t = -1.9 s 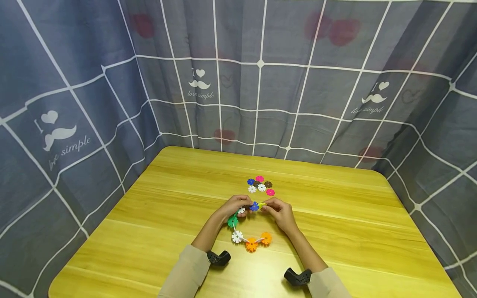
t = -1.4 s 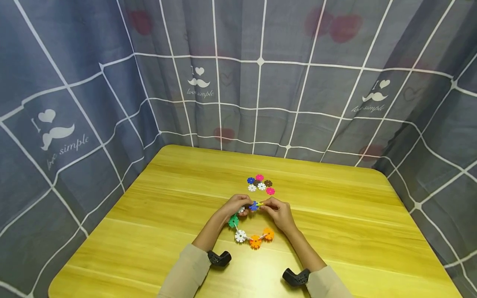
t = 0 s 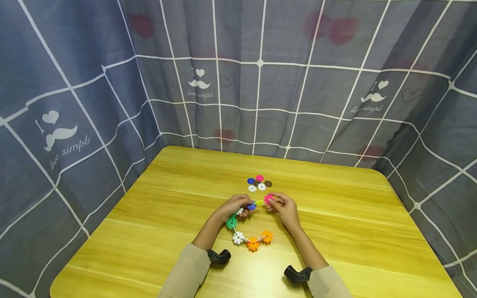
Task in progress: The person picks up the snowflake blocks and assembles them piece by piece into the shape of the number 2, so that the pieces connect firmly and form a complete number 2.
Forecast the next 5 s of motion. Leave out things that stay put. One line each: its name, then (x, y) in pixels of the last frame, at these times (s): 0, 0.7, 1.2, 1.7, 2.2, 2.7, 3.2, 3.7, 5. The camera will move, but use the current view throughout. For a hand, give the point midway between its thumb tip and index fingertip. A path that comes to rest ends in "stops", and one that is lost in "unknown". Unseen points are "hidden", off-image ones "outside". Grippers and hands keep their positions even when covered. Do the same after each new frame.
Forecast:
pink snowflake block: (269, 199) (267, 201) (264, 203) (263, 203) (265, 200) (269, 196) (267, 199) (266, 202) (260, 203)

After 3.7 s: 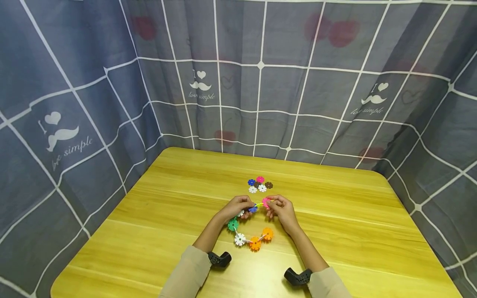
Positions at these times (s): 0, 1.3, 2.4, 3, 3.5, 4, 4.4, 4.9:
multicolored snowflake block chain: (233, 224) (231, 231) (227, 238) stops
yellow snowflake block: (259, 205) (255, 207) (249, 210) stops
pink snowflake block: (267, 203) (261, 204) (255, 207) stops
white snowflake block: (262, 188) (262, 188) (260, 197) (266, 202) (264, 203) (263, 206) (261, 207) (259, 204)
right hand: (266, 201) (261, 202) (260, 198) (261, 201) (264, 206) (262, 209) (261, 211) (260, 204)

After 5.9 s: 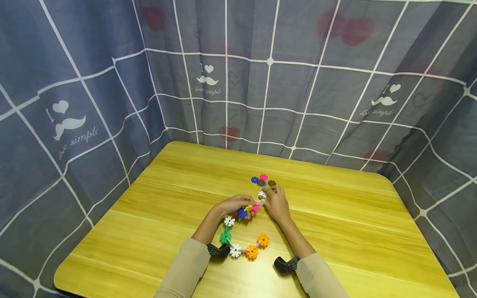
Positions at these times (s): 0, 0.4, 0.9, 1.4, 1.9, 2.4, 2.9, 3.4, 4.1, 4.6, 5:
multicolored snowflake block chain: (226, 237) (225, 237) (226, 237) (226, 237) (227, 233) (220, 207) (208, 204) (203, 206) (236, 192) (272, 189) (273, 185)
yellow snowflake block: (249, 209) (249, 209) (249, 210) (250, 211) (251, 208) (250, 199) (238, 205) (233, 214) (257, 207) (280, 208) (281, 209)
pink snowflake block: (256, 207) (255, 208) (256, 208) (256, 211) (257, 206) (256, 200) (244, 209) (239, 218) (261, 213) (281, 215) (280, 215)
white snowflake block: (262, 202) (261, 203) (262, 204) (262, 207) (263, 204) (262, 200) (250, 213) (244, 223) (265, 219) (281, 222) (281, 222)
white snowflake block: (262, 195) (269, 197) (270, 203) (268, 205) (269, 202) (269, 203) (256, 216) (250, 228) (269, 225) (282, 229) (280, 229)
dark blue snowflake block: (255, 180) (255, 180) (255, 180) (255, 180) (255, 180) (255, 180) (255, 180) (252, 177) (282, 197) (289, 208) (296, 207)
pink snowflake block: (264, 177) (264, 177) (264, 177) (264, 177) (264, 177) (264, 177) (264, 177) (259, 174) (292, 194) (298, 200) (303, 206)
left hand: (253, 206) (254, 207) (255, 208) (255, 209) (253, 202) (231, 195) (222, 197) (219, 203) (249, 189) (281, 189) (265, 182)
right hand: (260, 195) (267, 195) (270, 200) (268, 203) (268, 200) (269, 202) (267, 192) (246, 182) (280, 202) (283, 214) (290, 209)

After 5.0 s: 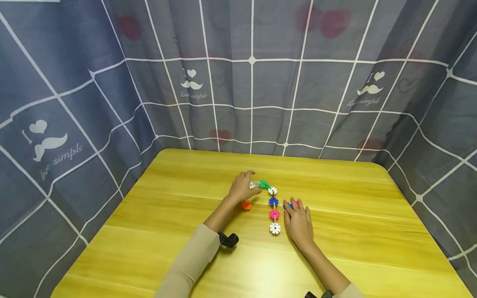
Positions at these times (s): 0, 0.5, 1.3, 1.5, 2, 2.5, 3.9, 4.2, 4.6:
multicolored snowflake block chain: (264, 185) (268, 183) (275, 184) (275, 183) stops
yellow snowflake block: (274, 208) (273, 208) (269, 207) (268, 206) (265, 202) (264, 201) hidden hidden hidden
pink snowflake block: (274, 214) (272, 215) (266, 212) (265, 211) (259, 206) (259, 206) (264, 203) stops
white snowflake block: (275, 221) (273, 221) (262, 218) (261, 216) (254, 210) (255, 209) hidden hidden hidden
white snowflake block: (275, 228) (273, 228) (258, 223) (258, 221) (249, 213) (249, 213) (255, 210) stops
brown snowflake block: (264, 182) (264, 182) (264, 182) (264, 182) (316, 209) (317, 208) (262, 210) stops
dark blue snowflake block: (289, 205) (303, 200) stops
pink snowflake block: (296, 204) (312, 199) stops
left hand: (257, 183) (247, 186) (249, 206) (257, 221) (252, 216) (248, 215) (254, 211) stops
right hand: (283, 208) (301, 201) (265, 228) (275, 220) (321, 209) (319, 211) (263, 215) stops

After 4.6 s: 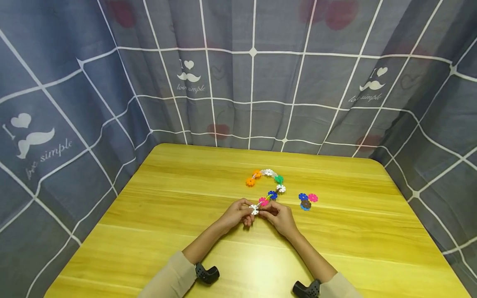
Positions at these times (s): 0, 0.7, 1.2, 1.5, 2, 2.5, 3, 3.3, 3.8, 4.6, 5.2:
brown snowflake block: (306, 204) (307, 204) (305, 203) (286, 204) (270, 208) (267, 209) (267, 211) (263, 211) (265, 211) (263, 209) (262, 213)
light blue snowflake block: (306, 208) (306, 208) (306, 208) (306, 208) (306, 208) (306, 208) (306, 208) (306, 207) (306, 205) (274, 209) (270, 209)
right hand: (260, 214) (307, 204) (306, 206) (288, 206) (271, 208) (268, 209) (267, 209) (289, 206) (303, 206) (274, 212) (271, 214)

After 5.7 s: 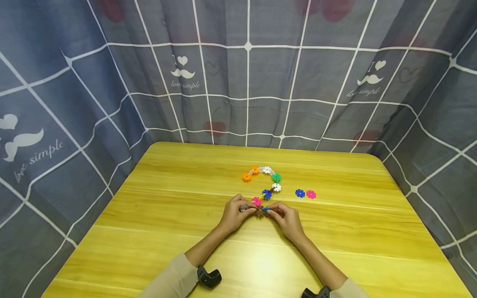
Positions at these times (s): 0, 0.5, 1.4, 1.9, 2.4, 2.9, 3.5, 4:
dark blue snowflake block: (300, 193) (301, 192) (278, 206) (273, 209) (272, 211) (272, 211) stops
pink snowflake block: (311, 194) (311, 194) (311, 194) (311, 194) (311, 194) (311, 194) (310, 194) (281, 208)
left hand: (255, 210) (256, 210) (267, 211) (266, 210) (266, 212) (268, 214) stops
right hand: (267, 212) (297, 194) (278, 204) (275, 207) (273, 210) (271, 210) (311, 196) (282, 207)

